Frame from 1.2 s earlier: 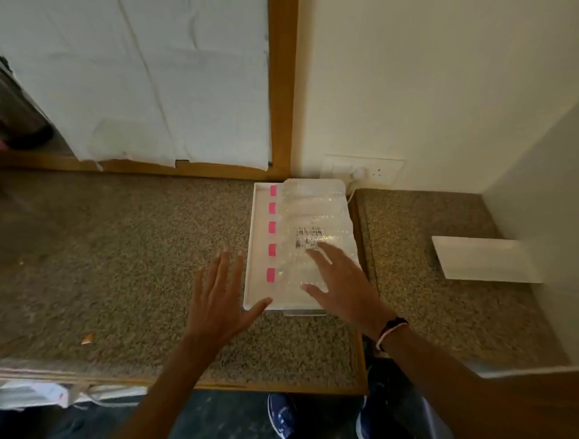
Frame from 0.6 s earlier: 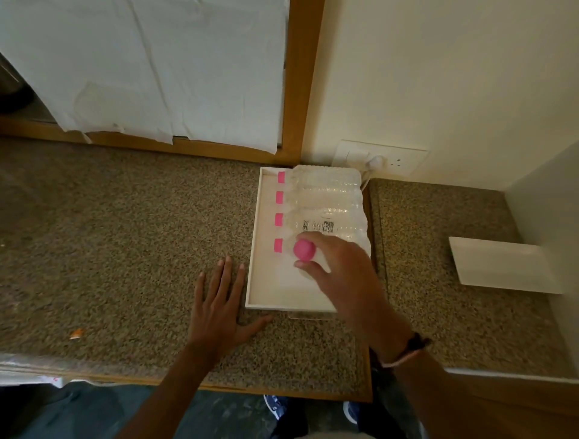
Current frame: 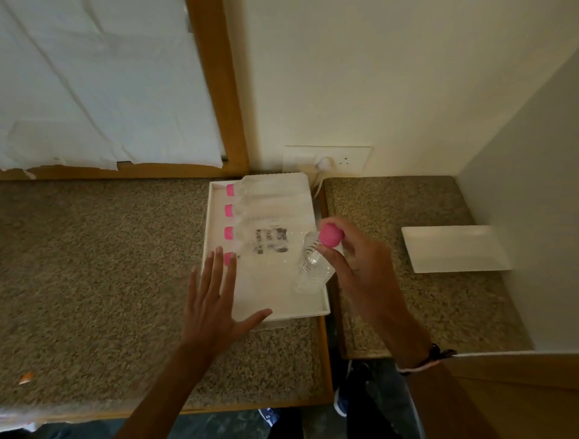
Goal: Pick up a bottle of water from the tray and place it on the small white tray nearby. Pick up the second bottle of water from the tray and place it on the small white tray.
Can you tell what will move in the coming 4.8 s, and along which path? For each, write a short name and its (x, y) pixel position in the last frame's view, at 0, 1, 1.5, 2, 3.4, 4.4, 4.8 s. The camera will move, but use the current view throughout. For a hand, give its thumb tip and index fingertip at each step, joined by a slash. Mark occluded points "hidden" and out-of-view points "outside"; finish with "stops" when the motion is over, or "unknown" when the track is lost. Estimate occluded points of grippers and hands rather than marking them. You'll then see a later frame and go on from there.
clear water bottle with pink cap: (316, 262) (457, 234) stops
clear water bottle with pink cap: (269, 258) (269, 258) (269, 258) (269, 258) (264, 254) (402, 199) (534, 154)
left hand: (268, 312)/(230, 255) (411, 284)/(376, 245) (415, 283)/(377, 246) (400, 267)/(360, 219) (217, 336)/(190, 285) (307, 302)/(273, 243) (402, 283)/(369, 227)
right hand: (318, 244)/(322, 220) (469, 224)/(473, 197) (469, 227)/(475, 202) (429, 219)/(449, 181) (232, 270)/(225, 263) (393, 197)/(415, 167) (521, 159)/(536, 134)

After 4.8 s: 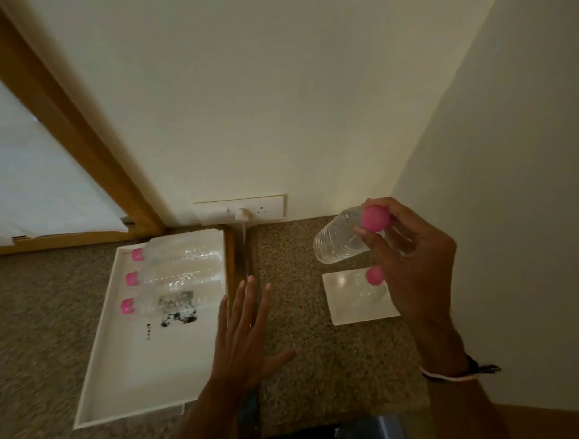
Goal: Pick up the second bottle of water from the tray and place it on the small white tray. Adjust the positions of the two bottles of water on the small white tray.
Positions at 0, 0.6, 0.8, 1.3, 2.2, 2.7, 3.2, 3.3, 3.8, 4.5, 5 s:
clear water bottle with pink cap: (363, 288) (363, 288) (363, 288) (363, 288) (363, 288) (363, 288) (363, 288) (363, 288) (363, 288) (313, 286) (309, 284)
clear water bottle with pink cap: (346, 234) (425, 245) (424, 258) (428, 262) (432, 263) (432, 263) (432, 263) (432, 263) (432, 263) (383, 268) (387, 270)
small white rectangular tray: (375, 293) (375, 293) (375, 293) (375, 293) (375, 293) (379, 295) (361, 293) (351, 293) (336, 292) stops
left hand: (299, 350)/(268, 288) (330, 340)/(302, 294) (329, 341)/(300, 297) (329, 342)/(300, 298) (317, 285)/(311, 272) (329, 297)/(325, 280) (314, 293)/(310, 277) (304, 296)/(300, 278) (292, 295)/(287, 279) (324, 314)/(305, 272) (316, 310)/(298, 272)
right hand: (359, 229)/(369, 203) (425, 248)/(432, 226) (422, 262)/(425, 240) (423, 264)/(429, 244) (411, 320)/(436, 293) (412, 326)/(427, 302) (394, 326)/(407, 300) (384, 324)/(397, 297) (371, 325)/(379, 300) (356, 306)/(364, 265) (360, 306)/(364, 269)

